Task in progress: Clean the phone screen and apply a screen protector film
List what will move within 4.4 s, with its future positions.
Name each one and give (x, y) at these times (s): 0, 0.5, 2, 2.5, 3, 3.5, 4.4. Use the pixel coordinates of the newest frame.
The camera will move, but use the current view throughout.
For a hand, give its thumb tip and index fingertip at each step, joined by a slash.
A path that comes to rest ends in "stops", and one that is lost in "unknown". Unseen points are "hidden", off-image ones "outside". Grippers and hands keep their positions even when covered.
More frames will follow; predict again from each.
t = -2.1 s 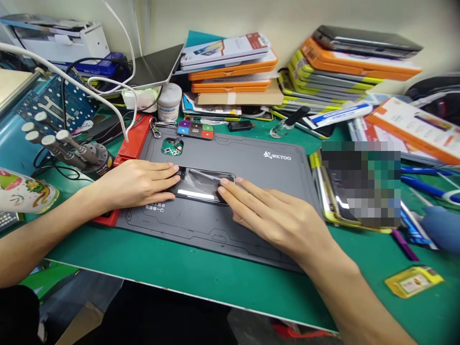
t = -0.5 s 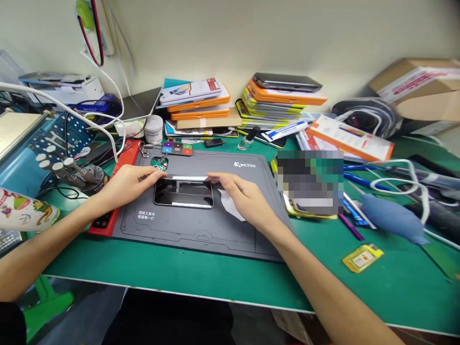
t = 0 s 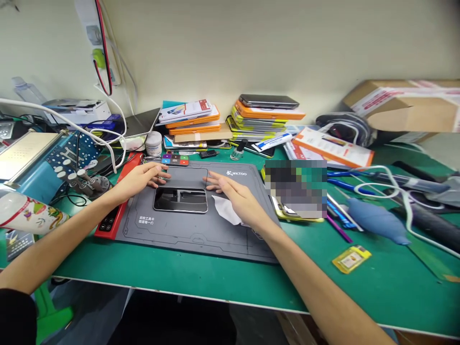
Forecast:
small yellow squeeze bottle: hidden hidden outside outside (27, 241) (137, 201) (160, 199)
left hand: (164, 165)/(168, 170) (157, 160)/(162, 157) (40, 258)/(33, 256) outside (69, 244)/(34, 233) (127, 208)/(135, 192) (149, 203)/(161, 190)
right hand: (219, 178)/(206, 171) (221, 175)/(209, 165) (219, 171)/(208, 169) (218, 166)/(209, 166) stops

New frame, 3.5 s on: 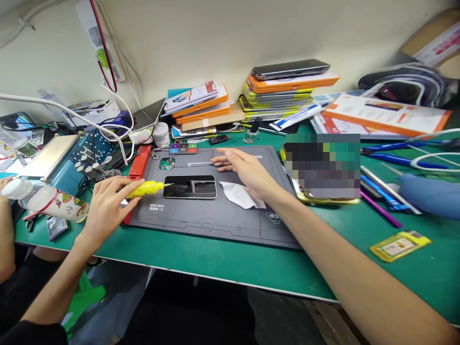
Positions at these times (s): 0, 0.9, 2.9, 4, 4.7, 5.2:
small yellow squeeze bottle: (144, 189) (164, 186) (31, 227) stops
white cleaning cloth: (241, 196) (241, 196) (238, 194) (209, 189) (201, 178) (191, 178)
left hand: (137, 196)/(142, 182) (156, 191)/(166, 179) (116, 229)/(116, 212) (176, 200)/(172, 178) stops
right hand: (224, 149)/(215, 152) (223, 149)/(214, 152) (237, 196)/(238, 195) (200, 212)/(198, 188) (188, 199)/(190, 179) (179, 200)/(180, 180)

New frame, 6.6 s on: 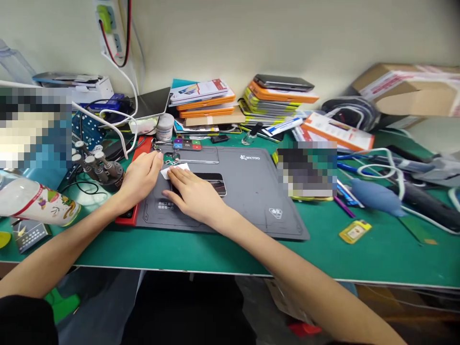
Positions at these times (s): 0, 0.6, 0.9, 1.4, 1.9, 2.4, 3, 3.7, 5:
white cleaning cloth: (175, 172) (182, 183) (190, 178) (185, 172) (178, 174) (177, 179) (191, 187) (202, 178) (215, 177)
right hand: (163, 195)/(167, 174) (166, 216)/(172, 187) (175, 203)/(182, 177) (172, 197)/(178, 174) (166, 205)/(172, 177) (160, 212)/(169, 182) (180, 217)/(182, 186) (191, 203)/(194, 178) (210, 199)/(210, 176)

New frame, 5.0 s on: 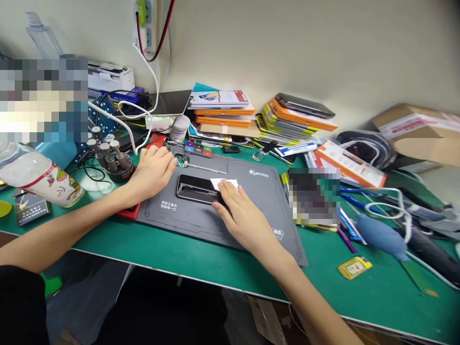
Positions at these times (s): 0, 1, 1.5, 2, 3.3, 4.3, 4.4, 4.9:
white cleaning cloth: (224, 185) (216, 188) (195, 178) (189, 185) (229, 211) (226, 189) (232, 197) (244, 226)
left hand: (177, 161)/(171, 172) (178, 163)/(170, 176) (177, 164)/(171, 176) (178, 167)/(175, 178) (177, 164)/(167, 175) (177, 163)/(168, 174) (178, 163)/(169, 174) (244, 232)/(238, 226)
right hand: (215, 206)/(218, 182) (204, 211)/(208, 185) (183, 203)/(187, 180) (176, 210)/(179, 183) (241, 205)/(226, 198) (239, 198)/(233, 200) (244, 202)/(240, 204) (266, 218)/(244, 221)

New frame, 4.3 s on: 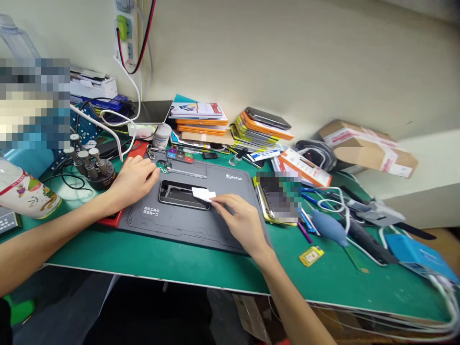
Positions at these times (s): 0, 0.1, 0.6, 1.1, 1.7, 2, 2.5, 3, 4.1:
white cleaning cloth: (203, 195) (208, 202) (217, 228) (206, 237) (203, 220) (208, 230) (209, 238) (208, 240) (208, 203)
left hand: (158, 170)/(150, 182) (158, 171)/(150, 181) (216, 233)/(213, 229) (208, 236)/(197, 222) (194, 221)/(208, 189) (191, 230)/(217, 200) (191, 227)/(212, 212) (202, 242)/(204, 232) (148, 224)/(159, 222)
right hand: (214, 203)/(210, 204) (218, 205)/(215, 208) (235, 219)/(217, 223) (219, 237)/(216, 234) (216, 228)/(212, 209) (215, 236)/(212, 228) (228, 235)/(222, 231) (224, 231)/(214, 224) (213, 224)/(201, 207)

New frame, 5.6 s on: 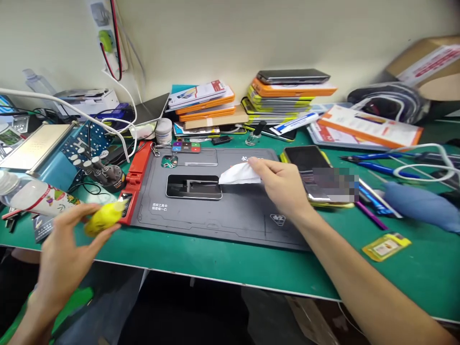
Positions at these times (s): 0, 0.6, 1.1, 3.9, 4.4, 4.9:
small yellow squeeze bottle: (104, 217) (182, 181) (159, 182) (29, 227) stops
white cleaning cloth: (239, 173) (252, 163) (247, 168) (200, 195) (189, 197) (178, 195)
left hand: (109, 229)/(91, 207) (188, 185)/(194, 173) (164, 186)/(168, 176) unknown
right hand: (247, 159)/(247, 178) (264, 150)/(256, 166) (257, 155)/(247, 166) (196, 220)/(193, 188) (189, 219)/(181, 191) (178, 221)/(171, 187)

